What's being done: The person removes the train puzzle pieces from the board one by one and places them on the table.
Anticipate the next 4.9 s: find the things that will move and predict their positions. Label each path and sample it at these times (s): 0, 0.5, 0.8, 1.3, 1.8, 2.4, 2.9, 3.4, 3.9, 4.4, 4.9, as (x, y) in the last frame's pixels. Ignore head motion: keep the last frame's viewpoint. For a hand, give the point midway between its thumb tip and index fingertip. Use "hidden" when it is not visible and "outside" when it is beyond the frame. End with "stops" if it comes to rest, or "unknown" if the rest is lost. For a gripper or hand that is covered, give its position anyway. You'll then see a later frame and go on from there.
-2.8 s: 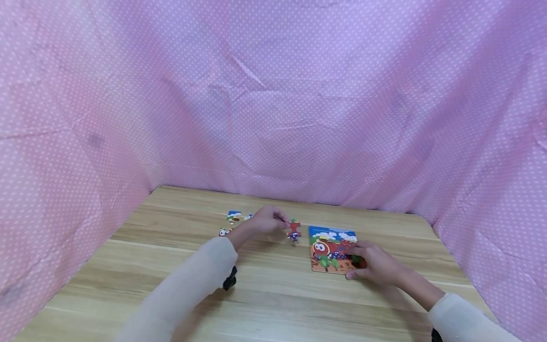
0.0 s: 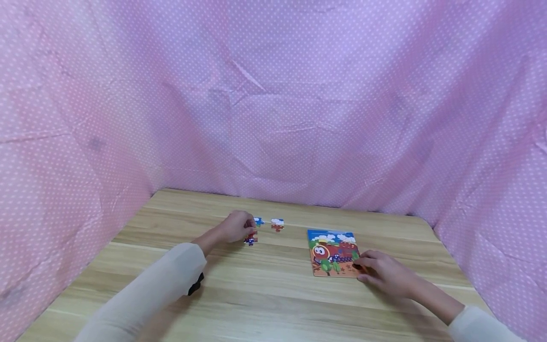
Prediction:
red puzzle piece with green edge: (350, 253) (350, 253) (350, 253) (350, 253) (350, 253) (349, 251) (348, 249) (342, 244) (318, 237) (288, 238) (277, 239)
left hand: (252, 232) (287, 234) (313, 239) (339, 248) (345, 255) (345, 255) (344, 252) (337, 242) (313, 237) (282, 236) (271, 237)

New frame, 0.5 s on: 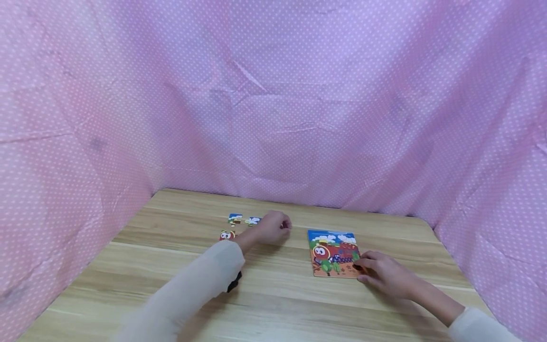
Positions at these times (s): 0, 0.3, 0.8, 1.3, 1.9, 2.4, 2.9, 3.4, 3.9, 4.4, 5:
red puzzle piece with green edge: (350, 253) (350, 253) (350, 253) (350, 253) (350, 251) (349, 250) (343, 244) (319, 237) (288, 238) (277, 239) (278, 240)
left hand: (288, 234) (314, 239) (339, 249) (346, 255) (346, 255) (344, 252) (337, 242) (314, 237) (283, 236) (271, 237) (272, 239)

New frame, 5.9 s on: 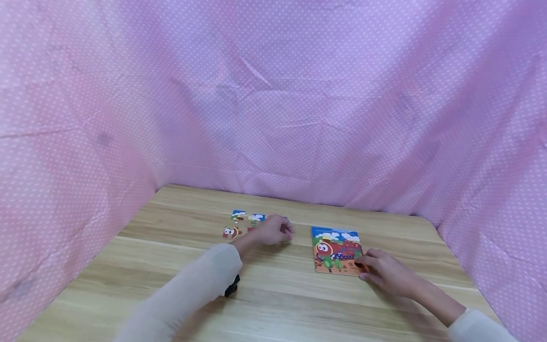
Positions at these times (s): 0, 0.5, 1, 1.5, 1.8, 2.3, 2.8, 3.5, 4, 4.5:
corner puzzle piece with green cactus: (325, 264) (325, 264) (325, 264) (325, 264) (325, 264) (325, 263) (326, 259) (277, 255) (232, 255) (223, 256)
left hand: (291, 239) (315, 251) (327, 260) (329, 262) (327, 261) (327, 261) (326, 253) (275, 247) (231, 246) (220, 252)
right hand: (358, 272) (357, 272) (358, 272) (349, 272) (342, 273) stops

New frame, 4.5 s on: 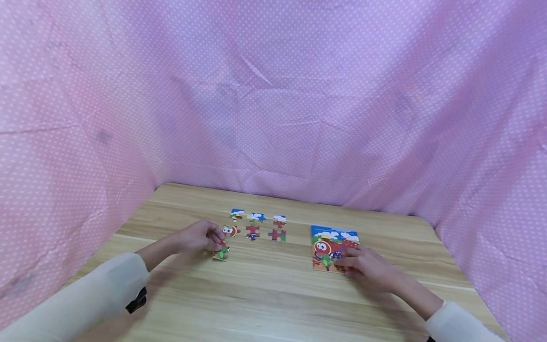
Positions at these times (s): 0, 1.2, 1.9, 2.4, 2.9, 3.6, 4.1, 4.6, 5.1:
orange puzzle piece with cactus and wheel: (338, 265) (338, 265) (338, 265) (338, 265) (338, 265) (339, 263) (340, 264) (340, 261) (331, 256)
left hand: (218, 248) (276, 245) (323, 256) (335, 264) (336, 266) (336, 265) (336, 264) (335, 258) (327, 252)
right hand: (339, 272) (347, 273) (347, 273) (347, 273) (346, 274) (356, 274) stops

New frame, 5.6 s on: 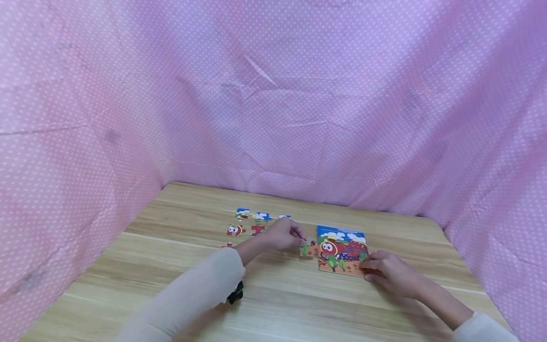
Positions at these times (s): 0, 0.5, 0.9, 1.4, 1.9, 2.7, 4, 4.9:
orange puzzle piece with cactus and wheel: (309, 250) (279, 249) (261, 252) (253, 252) stops
left hand: (304, 245) (273, 244) (253, 247) (244, 248) (245, 248) (273, 243) (353, 263) (355, 268)

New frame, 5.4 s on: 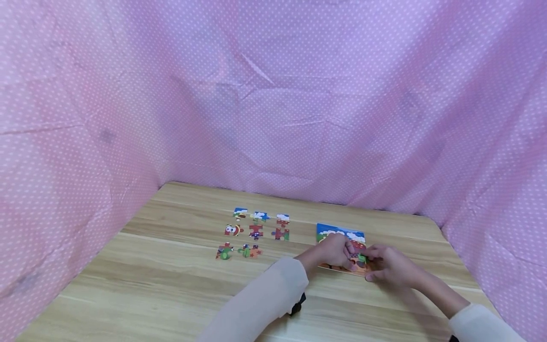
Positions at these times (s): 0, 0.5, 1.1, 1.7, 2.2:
orange corner puzzle piece with dark bush: (358, 263) (347, 257) (314, 246) (284, 251) (279, 251)
left hand: (353, 265) (342, 252) (309, 242) (279, 248) (273, 252)

